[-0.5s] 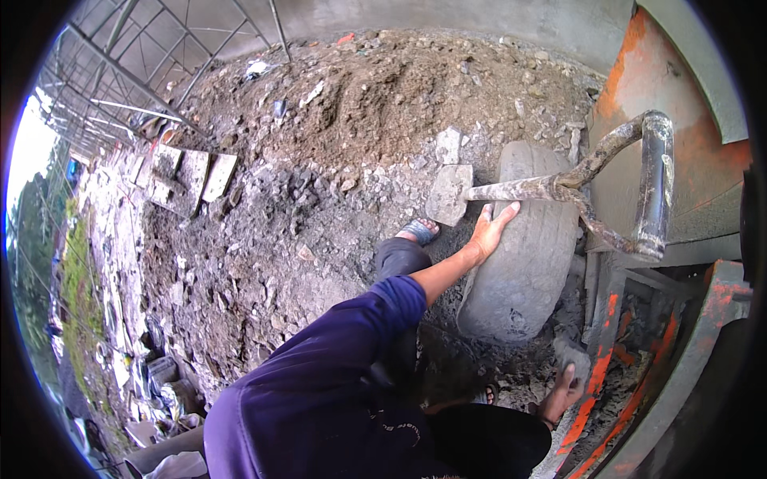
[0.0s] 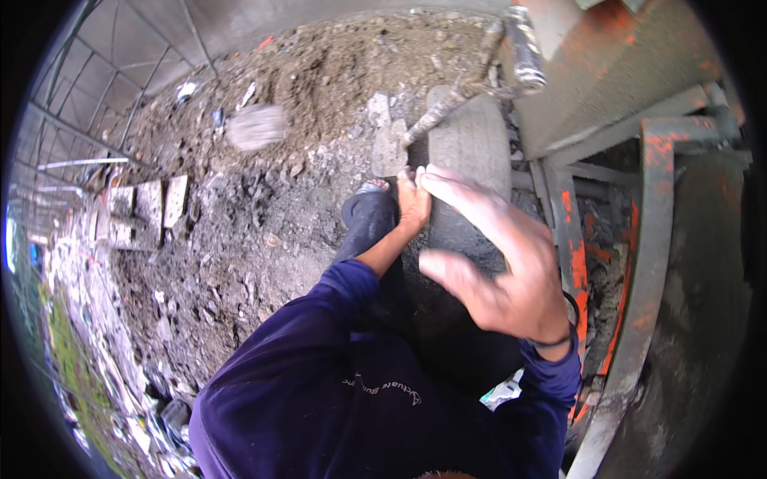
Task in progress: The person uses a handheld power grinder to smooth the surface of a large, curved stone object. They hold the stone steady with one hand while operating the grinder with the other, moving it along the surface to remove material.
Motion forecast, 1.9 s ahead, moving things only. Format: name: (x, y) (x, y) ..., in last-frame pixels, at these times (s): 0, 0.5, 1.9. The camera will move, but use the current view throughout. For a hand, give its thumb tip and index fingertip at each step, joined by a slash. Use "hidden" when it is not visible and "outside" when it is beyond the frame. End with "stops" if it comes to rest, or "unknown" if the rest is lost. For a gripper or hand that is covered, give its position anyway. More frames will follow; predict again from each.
shovel with D-shaped handle: (446, 107) (444, 91) (436, 115)
left hand: (417, 171)/(402, 167) (446, 99)/(447, 93) (536, 228)/(545, 205)
right hand: (440, 250)/(448, 176) (507, 272)/(517, 248) (504, 278)/(514, 273)

